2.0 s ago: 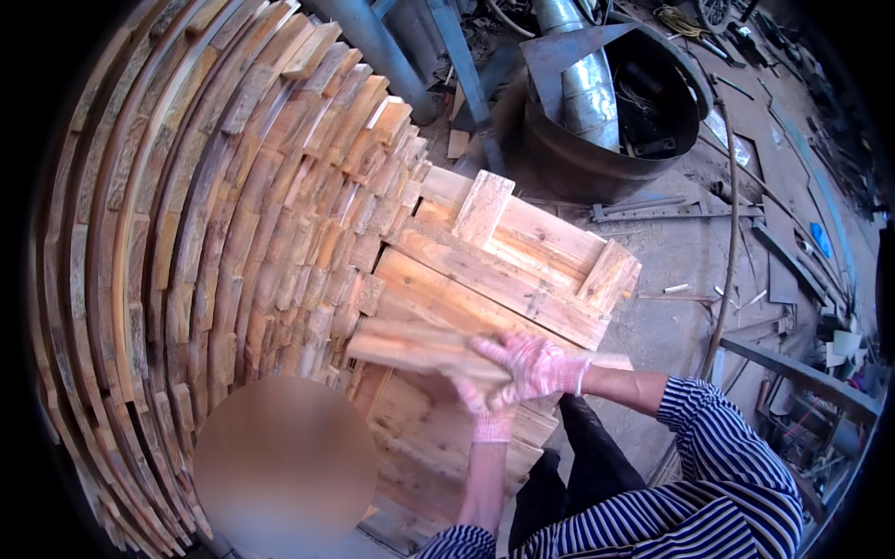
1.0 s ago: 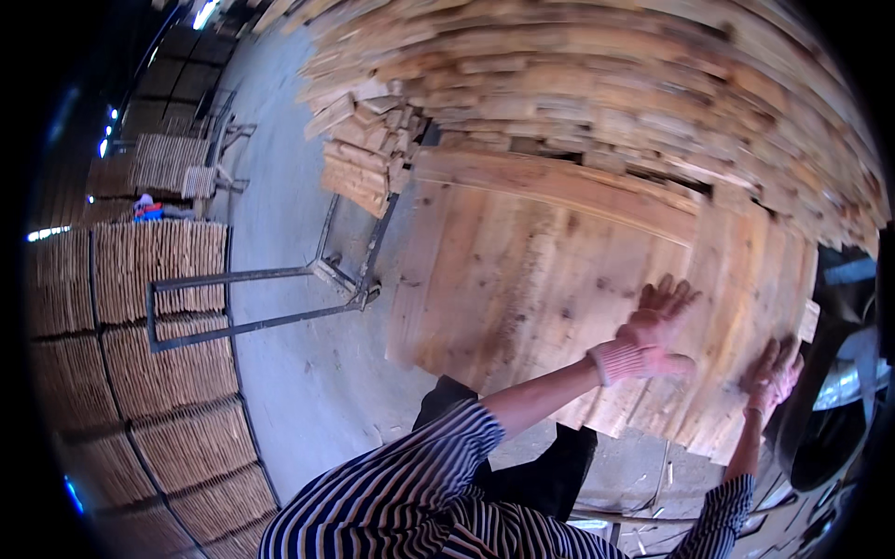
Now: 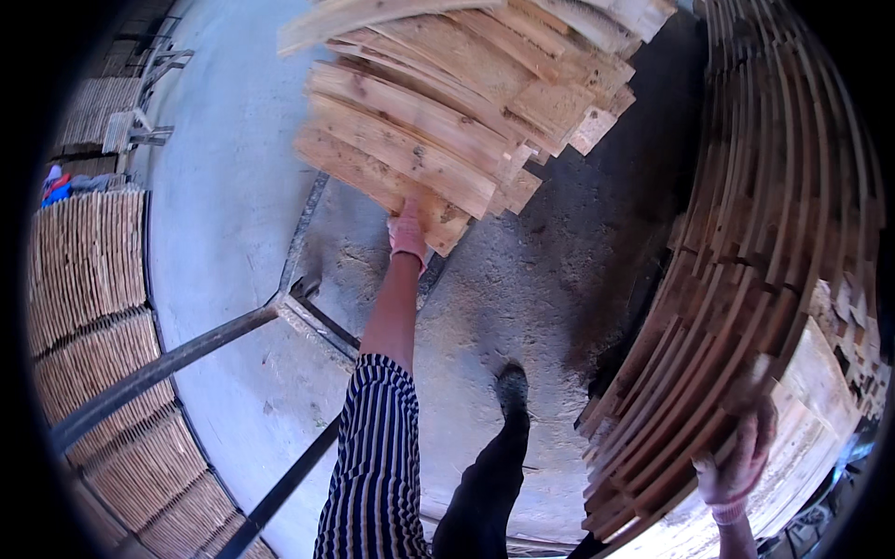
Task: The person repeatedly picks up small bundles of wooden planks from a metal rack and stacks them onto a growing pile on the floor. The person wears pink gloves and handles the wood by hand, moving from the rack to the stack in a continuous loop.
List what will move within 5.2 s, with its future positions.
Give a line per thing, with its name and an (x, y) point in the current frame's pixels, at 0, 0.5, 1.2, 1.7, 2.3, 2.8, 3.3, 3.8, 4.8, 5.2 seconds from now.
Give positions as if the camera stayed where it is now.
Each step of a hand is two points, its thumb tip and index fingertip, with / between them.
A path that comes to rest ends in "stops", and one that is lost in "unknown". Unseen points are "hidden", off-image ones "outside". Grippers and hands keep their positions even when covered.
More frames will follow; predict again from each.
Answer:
orange-toned wooden plank: (380, 189) (364, 231) outside hidden hidden hidden (810, 527) (831, 472) stops
pale wooden plank: hidden hidden hidden hidden hidden hidden (783, 520) (775, 499) (780, 531) (765, 526)
pale wooden plank: hidden hidden hidden hidden hidden hidden hidden hidden (717, 546) (696, 530)
left hand: (418, 195)/(413, 203) (383, 254)/(402, 249) outside outside unknown
right hand: (699, 463)/(752, 408) (700, 447)/(735, 406) (588, 525)/(643, 448) unknown

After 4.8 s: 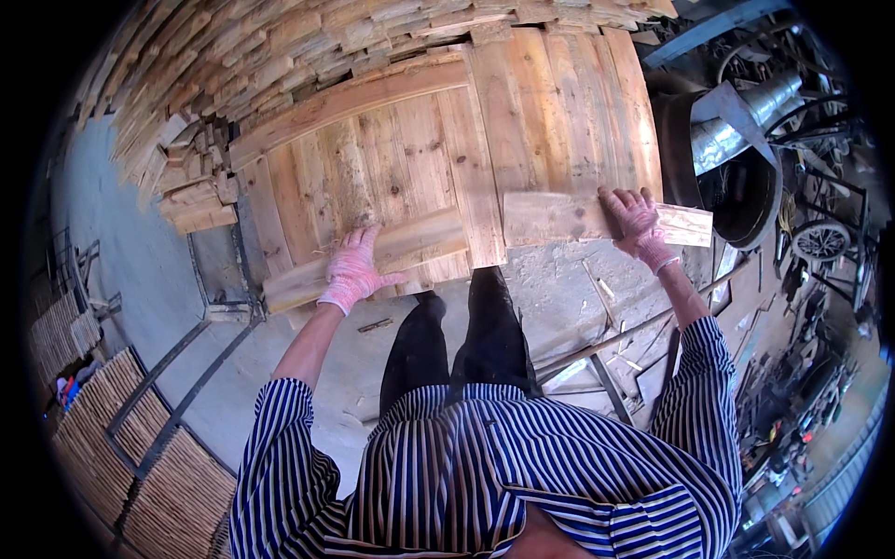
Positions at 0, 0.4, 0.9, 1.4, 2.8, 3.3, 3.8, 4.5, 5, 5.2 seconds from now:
pale wooden plank: (604, 219) (563, 228) stops
pale wooden plank: (366, 260) (364, 262) (358, 264) (349, 267) stops
left hand: (404, 278)/(376, 222) (404, 275)/(384, 228) (394, 271)/(364, 229) (322, 378)/(314, 376) (319, 422)/(322, 416) (309, 423)/(314, 419) (317, 428)/(323, 425) (282, 444)/(285, 444) (272, 432)/(276, 430) (264, 420)/(271, 419)
right hand: (613, 232)/(601, 188) (566, 236)/(543, 202) (560, 258)/(557, 202) (519, 374)/(552, 339) (446, 395)/(473, 373) (442, 402)/(474, 388) (422, 376)/(442, 365) (384, 309)/(374, 315) (365, 299)/(353, 294) (345, 309)/(364, 307)

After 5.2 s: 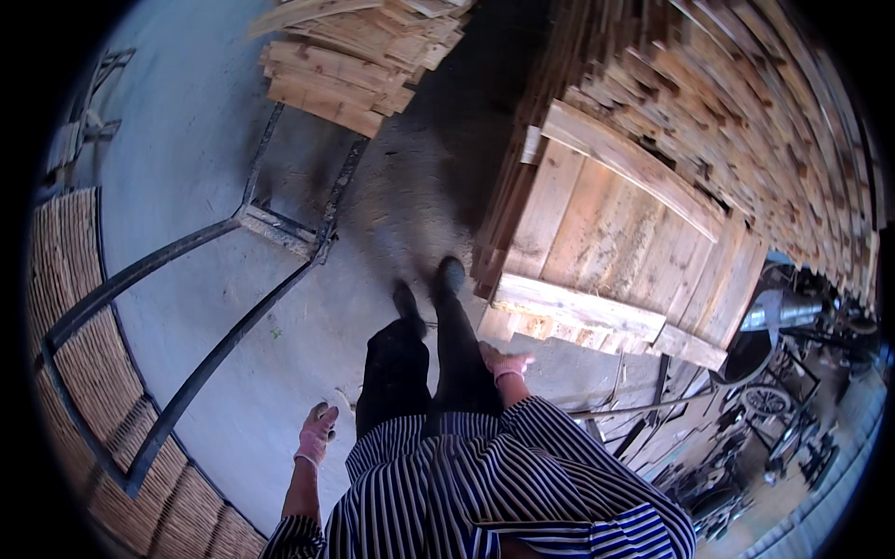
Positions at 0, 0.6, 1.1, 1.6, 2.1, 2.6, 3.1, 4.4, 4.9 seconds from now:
wooden plank: hidden outside outside outside outside outside (342, 26) (681, 234) (737, 302)
wooden plank: (311, 10) (311, 10) (311, 10) (296, 13) (306, 19) outside (257, 12) (714, 266) (627, 325)
left hand: (334, 409)/(326, 402) (284, 303)/(282, 300) (264, 202)/(263, 202) (306, 35)/(315, 51) (303, 21)/(314, 30) (299, 12)/(324, 13) outside (634, 242)/(646, 204) (606, 271)/(599, 262)
right hand: (494, 321)/(496, 322) (483, 349)/(485, 366) (436, 114)/(454, 101) outside outside outside (304, 64)/(367, 29) (682, 361)/(721, 302) (732, 316)/(747, 291)

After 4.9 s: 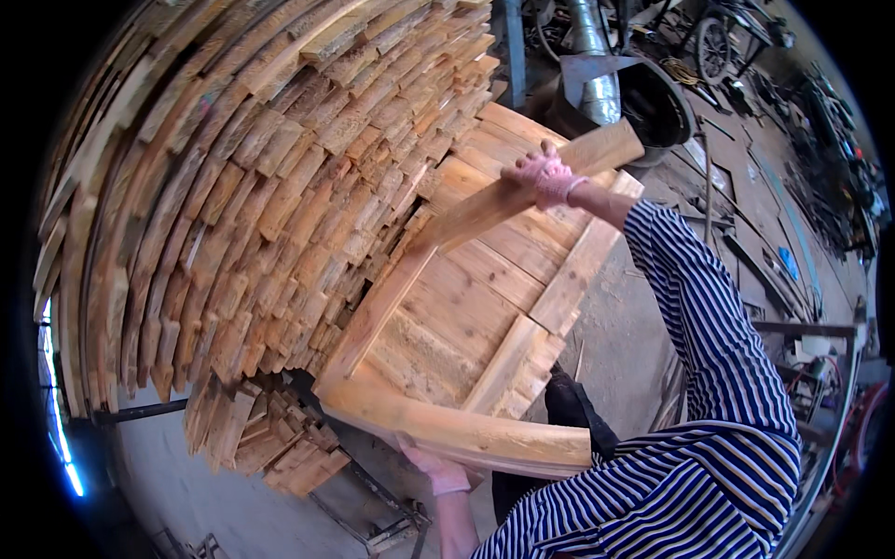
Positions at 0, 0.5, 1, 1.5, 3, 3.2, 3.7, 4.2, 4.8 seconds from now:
wooden plank: (529, 189) (496, 162) (500, 167) (491, 179) stops
wooden plank: (454, 426) (483, 414) (478, 410) (484, 407) (391, 391) (405, 390) (406, 400) (405, 384) (418, 377)
left hand: (396, 437)/(417, 411) (439, 440)/(449, 419) (440, 432)/(452, 414) (437, 430)/(448, 412) (375, 395)/(348, 399) (380, 401)/(348, 406) (391, 416)/(400, 418) (343, 436)/(355, 430) (368, 525)/(377, 527)
right hand: (543, 202)/(510, 178) (489, 162)/(477, 158) (496, 170)/(485, 162) (482, 181)/(473, 174) (405, 411)/(400, 382) (408, 404)/(401, 376) (411, 411)/(404, 381) (418, 403)/(407, 377) (421, 400)/(417, 367)

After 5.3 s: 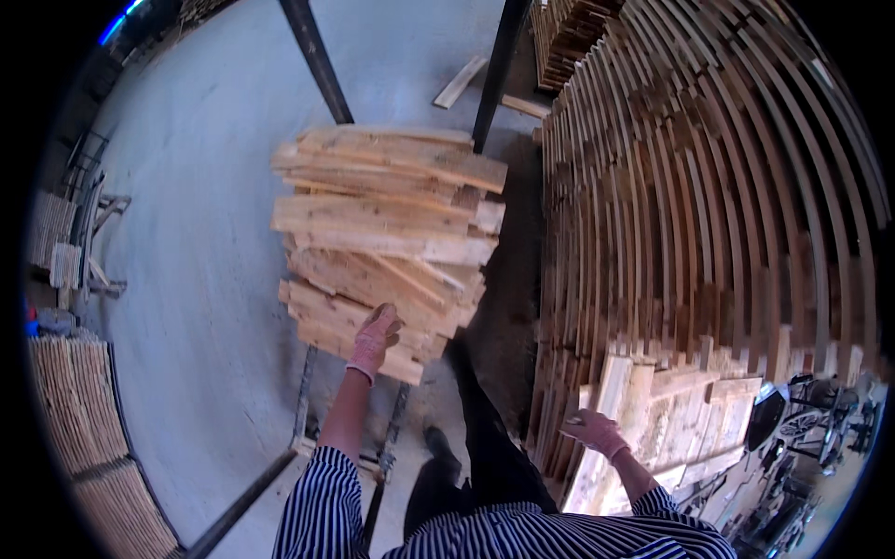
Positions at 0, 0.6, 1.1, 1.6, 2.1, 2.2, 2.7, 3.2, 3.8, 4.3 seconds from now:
bundle of wooden planks: (392, 175) (368, 159) (363, 168) (379, 236) (454, 327) (466, 355) (516, 404) (632, 455) (627, 489) (588, 462)
left hand: (390, 310)/(391, 309) (391, 184)/(395, 196) (390, 190)/(385, 205) (378, 251)/(392, 254) (466, 354)/(479, 347) (476, 385)/(486, 374) (477, 431)/(493, 414) (592, 487)/(597, 467) (619, 500)/(618, 462) (606, 450)/(601, 426)
right hand: (567, 431)/(579, 412) (443, 185)/(438, 145) (401, 187)/(406, 146) (405, 295)/(423, 255) (486, 414)/(518, 350) (493, 444)/(528, 376) outside/(593, 493) (629, 529)/(688, 481) (638, 540)/(669, 488) (632, 454)/(651, 429)

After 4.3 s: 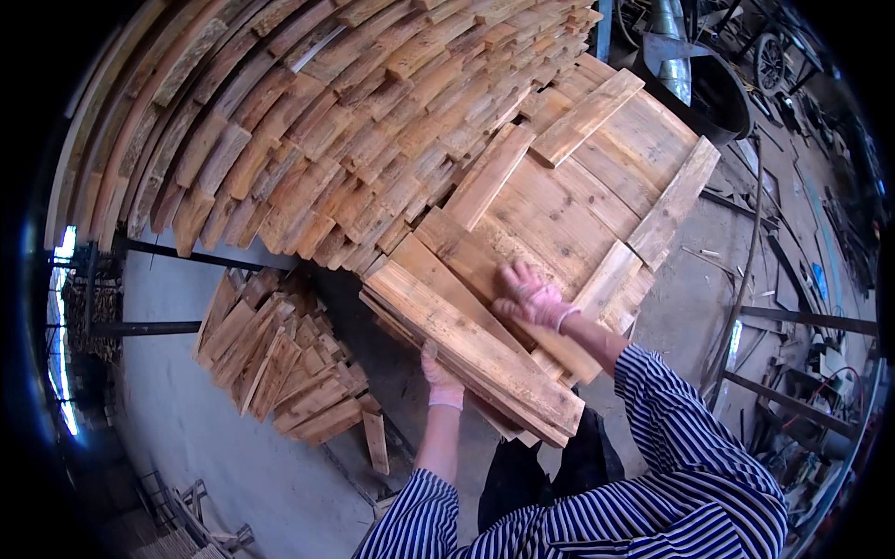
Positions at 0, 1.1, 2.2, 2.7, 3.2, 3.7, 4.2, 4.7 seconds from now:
bundle of wooden planks: (473, 356) (501, 338) (540, 290) (600, 186) (579, 205) (580, 204) (579, 198) (559, 203)
wooden plank: (506, 296) (533, 262) stops
left hand: (429, 342)/(444, 316) (451, 329)/(465, 313) (492, 257)/(505, 250) (585, 336)/(595, 324) (564, 364)/(597, 350) (529, 394)/(529, 401) (459, 355)/(455, 374) (471, 351)/(465, 367)
right hand: (497, 310)/(503, 266) (512, 170)/(497, 160) (540, 231)/(543, 198) (589, 215)/(591, 175) (568, 207)/(567, 176) (570, 203)/(571, 172) (572, 206)/(582, 175) (549, 222)/(554, 185)

